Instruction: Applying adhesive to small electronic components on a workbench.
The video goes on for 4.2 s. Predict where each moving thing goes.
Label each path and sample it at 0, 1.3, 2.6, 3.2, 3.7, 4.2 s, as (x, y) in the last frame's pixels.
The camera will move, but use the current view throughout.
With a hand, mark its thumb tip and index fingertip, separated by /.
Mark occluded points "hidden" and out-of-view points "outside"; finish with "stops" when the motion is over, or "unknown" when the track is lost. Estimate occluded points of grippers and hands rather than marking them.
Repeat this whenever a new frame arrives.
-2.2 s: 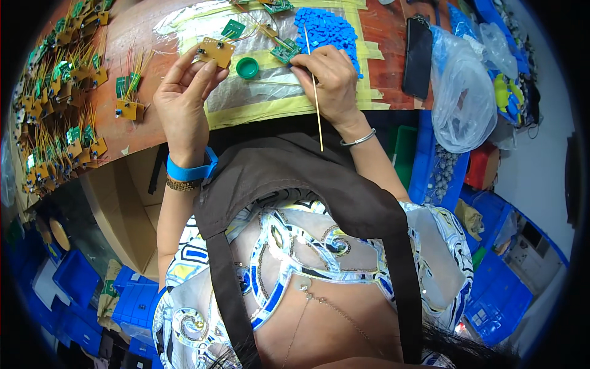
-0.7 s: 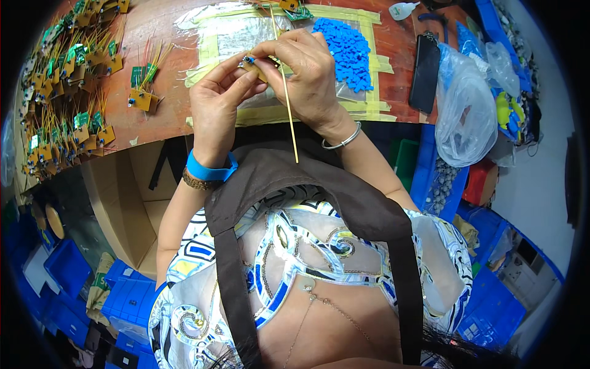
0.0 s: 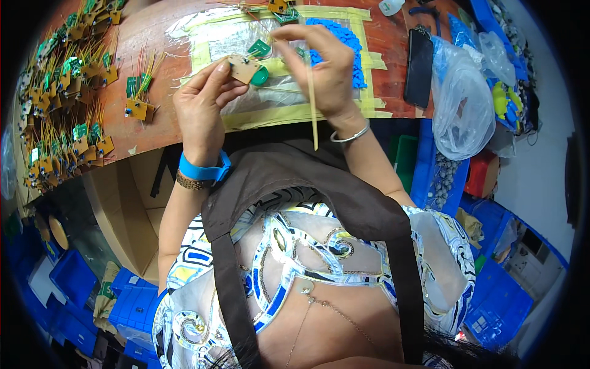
thin wooden stick: (312, 92) (295, 103) (335, 97) (312, 102) (320, 72) (309, 73)
tan circuit board with wired green board: (242, 68) (131, 108) stops
tan circuit board with wired green board: hidden (225, 66) (242, 66) stops
left hand: (224, 66)/(234, 60) (225, 69)/(211, 52) (235, 72)/(231, 56) (237, 74)/(233, 57) stops
right hand: (277, 51)/(279, 41) (257, 63)/(256, 51) (303, 61)/(263, 75) (281, 75)/(266, 74) (310, 55)/(310, 46) (302, 58)/(302, 52)

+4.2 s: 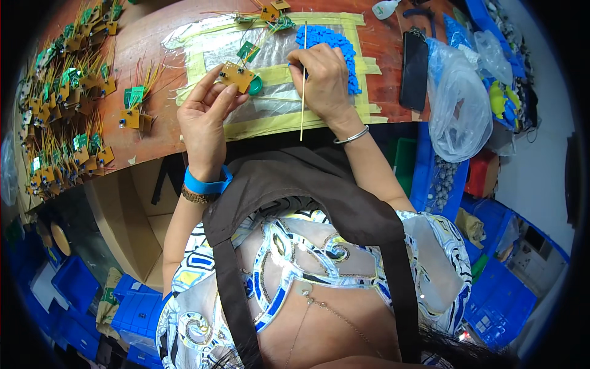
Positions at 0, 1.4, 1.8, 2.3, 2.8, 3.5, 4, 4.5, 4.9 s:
thin wooden stick: (303, 81) (272, 96) (262, 101) (278, 46) (267, 55) (319, 102) (316, 103) (302, 104) (295, 112)
tan circuit board with wired green board: (236, 77) (248, 87) (227, 91) (128, 112) stops
tan circuit board with wired green board: (270, 14) (270, 14) (270, 14) (269, 13) (247, 24) (189, 76) (223, 82) (236, 82) (237, 79)
left hand: (233, 87)/(225, 67) (233, 81)/(244, 70) (208, 83)/(219, 75) (117, 117)/(115, 109) (254, 26)/(234, 27) (181, 77)/(178, 68) (220, 85)/(215, 68) (235, 91)/(230, 70) (235, 89)/(229, 68)
right hand: (296, 66)/(295, 60) (252, 80)/(248, 67) (239, 82)/(232, 70) (277, 29)/(287, 7) (263, 46)/(263, 30) (292, 77)/(273, 89) (293, 79)/(265, 92) (278, 81)/(256, 92) (259, 98)/(255, 96)

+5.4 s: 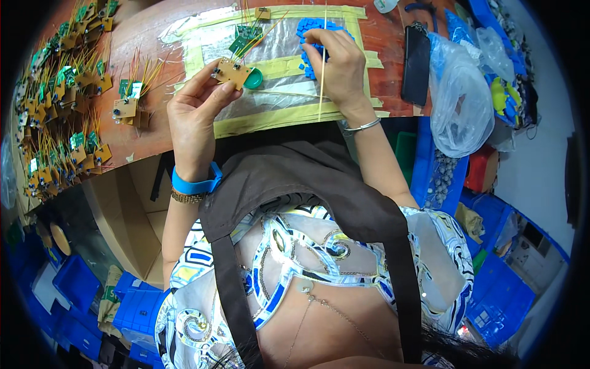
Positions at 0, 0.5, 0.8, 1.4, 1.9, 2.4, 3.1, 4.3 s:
thin wooden stick: (324, 63) (310, 63) (307, 63) (276, 90) (274, 91) (269, 92) (304, 72) (312, 99)
tan circuit board with wired green board: (231, 74) (230, 72) (235, 71) (245, 77) (248, 80) (241, 85) (119, 105) (119, 105)
tan circuit board with wired green board: (264, 14) (264, 14) (264, 14) (264, 14) (264, 14) (264, 14) (264, 14) (199, 74)
left hand: (229, 85)/(222, 62) (227, 82)/(221, 60) (230, 81)/(225, 60) (243, 80)/(242, 61) (243, 80)/(245, 63) (230, 75)/(241, 67) (108, 110)/(100, 103) (187, 67)/(188, 54)
right hand: (309, 45)/(312, 36) (300, 49)/(301, 40) (298, 49)/(296, 43) (255, 74)/(253, 61) (254, 73)/(250, 59) (251, 77)/(244, 66) (275, 48)/(274, 37) (282, 74)/(270, 82)

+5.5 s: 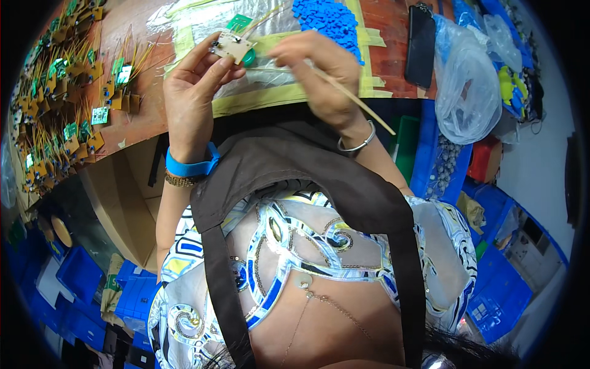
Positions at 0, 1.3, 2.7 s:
thin wooden stick: (339, 88) (281, 70) (306, 100)
tan circuit board with wired green board: (231, 47) (241, 53) (112, 95)
right hand: (298, 51)/(280, 49) (255, 49)/(250, 35) (263, 52)/(259, 37)

